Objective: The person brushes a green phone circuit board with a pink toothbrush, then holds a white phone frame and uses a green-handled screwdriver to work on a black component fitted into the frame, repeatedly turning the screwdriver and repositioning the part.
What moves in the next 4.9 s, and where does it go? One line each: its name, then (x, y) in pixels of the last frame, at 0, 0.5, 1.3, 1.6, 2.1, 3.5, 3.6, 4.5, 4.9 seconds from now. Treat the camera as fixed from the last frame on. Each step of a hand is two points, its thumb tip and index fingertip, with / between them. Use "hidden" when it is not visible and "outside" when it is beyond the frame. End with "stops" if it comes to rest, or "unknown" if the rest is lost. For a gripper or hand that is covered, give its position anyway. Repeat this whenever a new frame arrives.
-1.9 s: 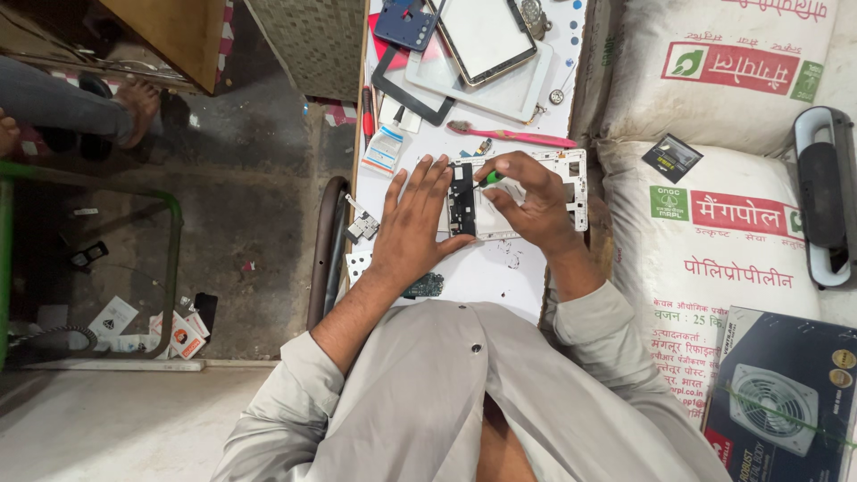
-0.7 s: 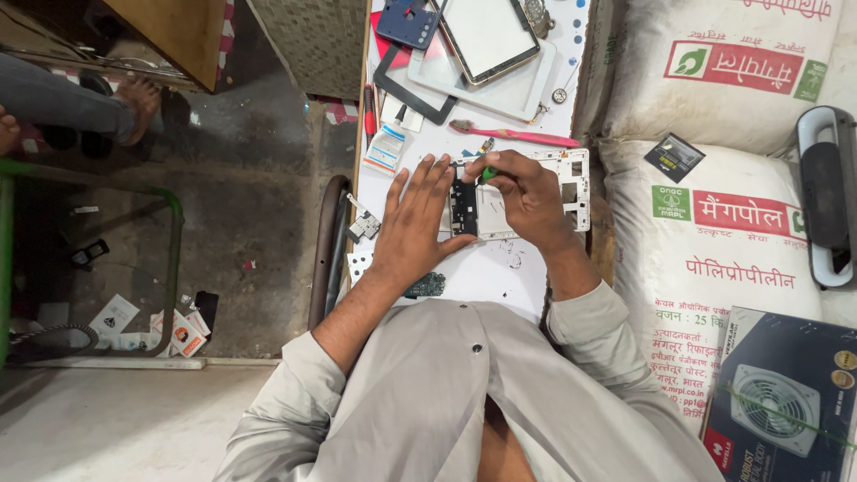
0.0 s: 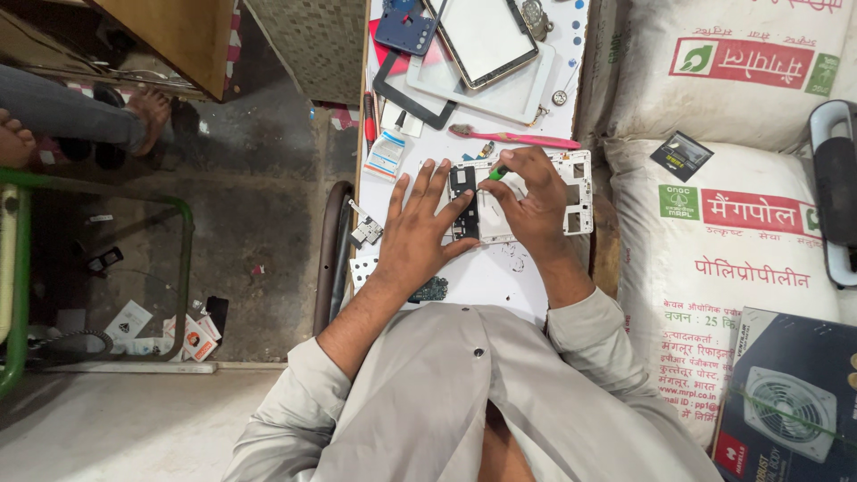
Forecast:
left hand: (474, 246)/(470, 192) (468, 221)/(468, 190) (474, 203)/(469, 181) stops
right hand: (482, 184)/(504, 153) (480, 182)/(498, 157) (490, 187)/(498, 163) (490, 181)/(499, 153) (496, 182)/(504, 159) (478, 186)/(490, 163) (484, 188)/(486, 168) (490, 181)/(497, 158) (485, 181)/(500, 155)

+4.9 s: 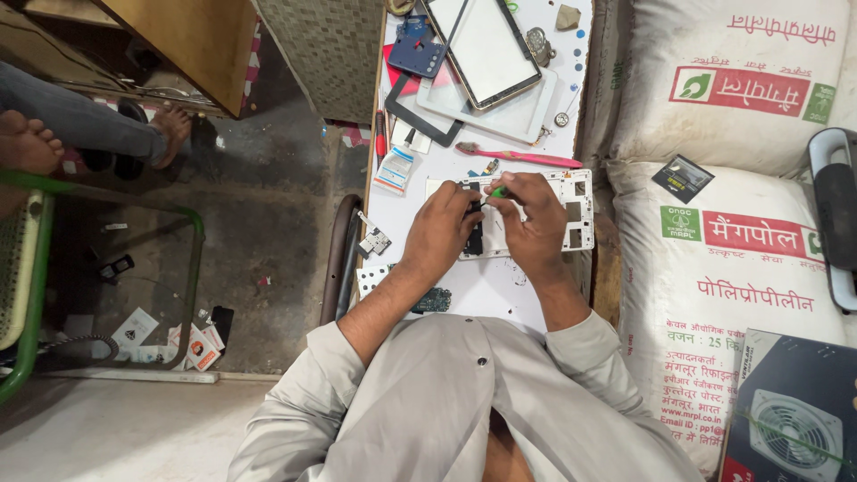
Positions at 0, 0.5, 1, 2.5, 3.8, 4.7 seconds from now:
green-handled screwdriver: (497, 191) (524, 188) stops
left hand: (478, 216)/(477, 195) (480, 218)/(477, 198) (479, 214)/(476, 207) (411, 185)/(417, 167) (418, 180)/(423, 172) (438, 199)/(436, 188)
right hand: (491, 197)/(506, 173) (523, 191)/(555, 162) (525, 190)/(560, 158) (530, 192)/(562, 163) (523, 192)/(557, 160) (521, 192)/(553, 160)

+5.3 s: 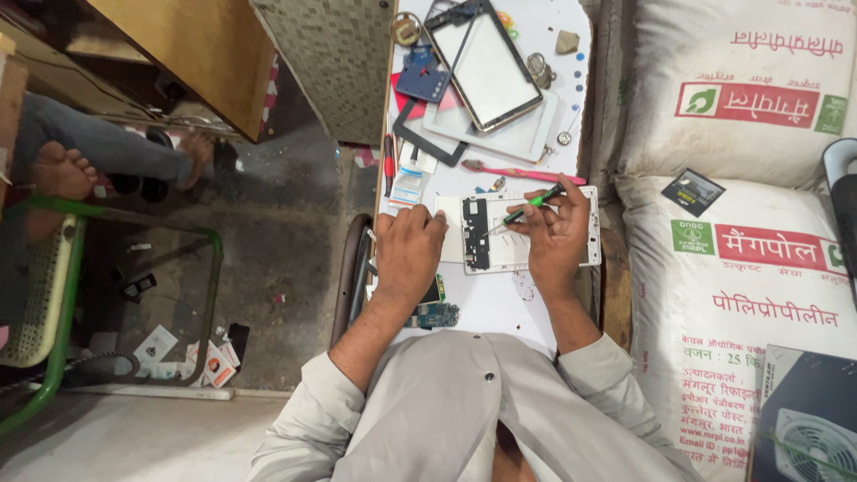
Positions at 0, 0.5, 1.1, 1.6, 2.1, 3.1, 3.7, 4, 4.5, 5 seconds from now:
green-handled screwdriver: (532, 205) (534, 213) (503, 223) (502, 228) (484, 228) (486, 219) stops
left hand: (446, 226)/(441, 222) (477, 249)/(473, 206) (486, 267)/(479, 203) (482, 258)/(480, 202) (481, 256)/(481, 207) (475, 245)/(477, 212) stops
right hand: (527, 207)/(557, 176) (533, 217)/(568, 187) (502, 226)/(526, 202) (500, 227)/(520, 207) (481, 227)/(486, 213) (479, 217)/(492, 203) (484, 215)/(494, 197) (472, 219)/(493, 204) (485, 214)/(488, 204) (473, 217)/(488, 201)

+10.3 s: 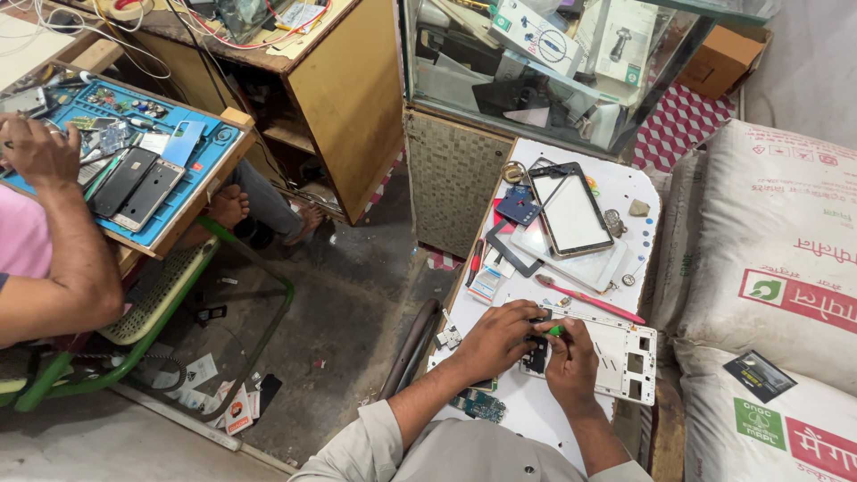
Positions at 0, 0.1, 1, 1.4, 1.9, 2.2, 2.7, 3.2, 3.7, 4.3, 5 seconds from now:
green-handled screwdriver: (554, 331) (559, 329) (559, 332) (557, 332) (556, 333) (557, 331) (564, 330) (570, 338) stops
right hand: (550, 328)/(566, 308) (548, 329)/(571, 306) (546, 329)/(571, 311) (542, 328)/(568, 311) (539, 330)/(566, 313) (550, 328)/(569, 305) (549, 325)/(581, 302) (556, 335)/(594, 314) (561, 334)/(602, 312) (553, 337)/(588, 315) (562, 336)/(600, 314)

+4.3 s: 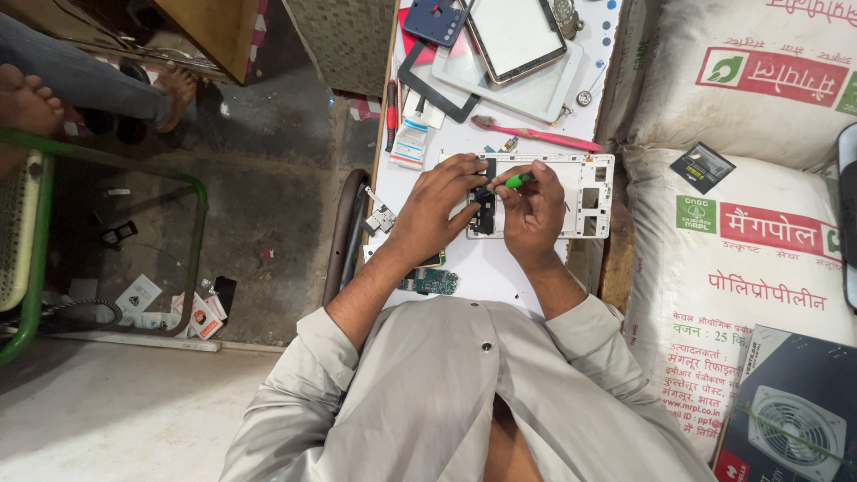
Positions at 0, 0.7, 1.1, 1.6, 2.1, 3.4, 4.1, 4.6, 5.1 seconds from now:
green-handled screwdriver: (514, 181) (520, 178) (530, 171) (530, 170) (530, 167) (529, 169) (511, 178) (508, 179) (485, 183)
left hand: (478, 208)/(486, 177) (478, 207)/(482, 182) (482, 208)/(480, 190) (476, 199)/(472, 190) (440, 152)/(441, 143) (456, 183)/(451, 167) (463, 207)/(463, 182) (465, 206)/(465, 185) (464, 208)/(464, 190)
right hand: (495, 182)/(534, 150) (506, 179)/(548, 144) (515, 171)/(565, 130) (517, 173)/(565, 132) (516, 171)/(563, 128) (518, 170)/(567, 133) (498, 179)/(536, 151) (493, 179)/(529, 155) (473, 183)/(494, 170)

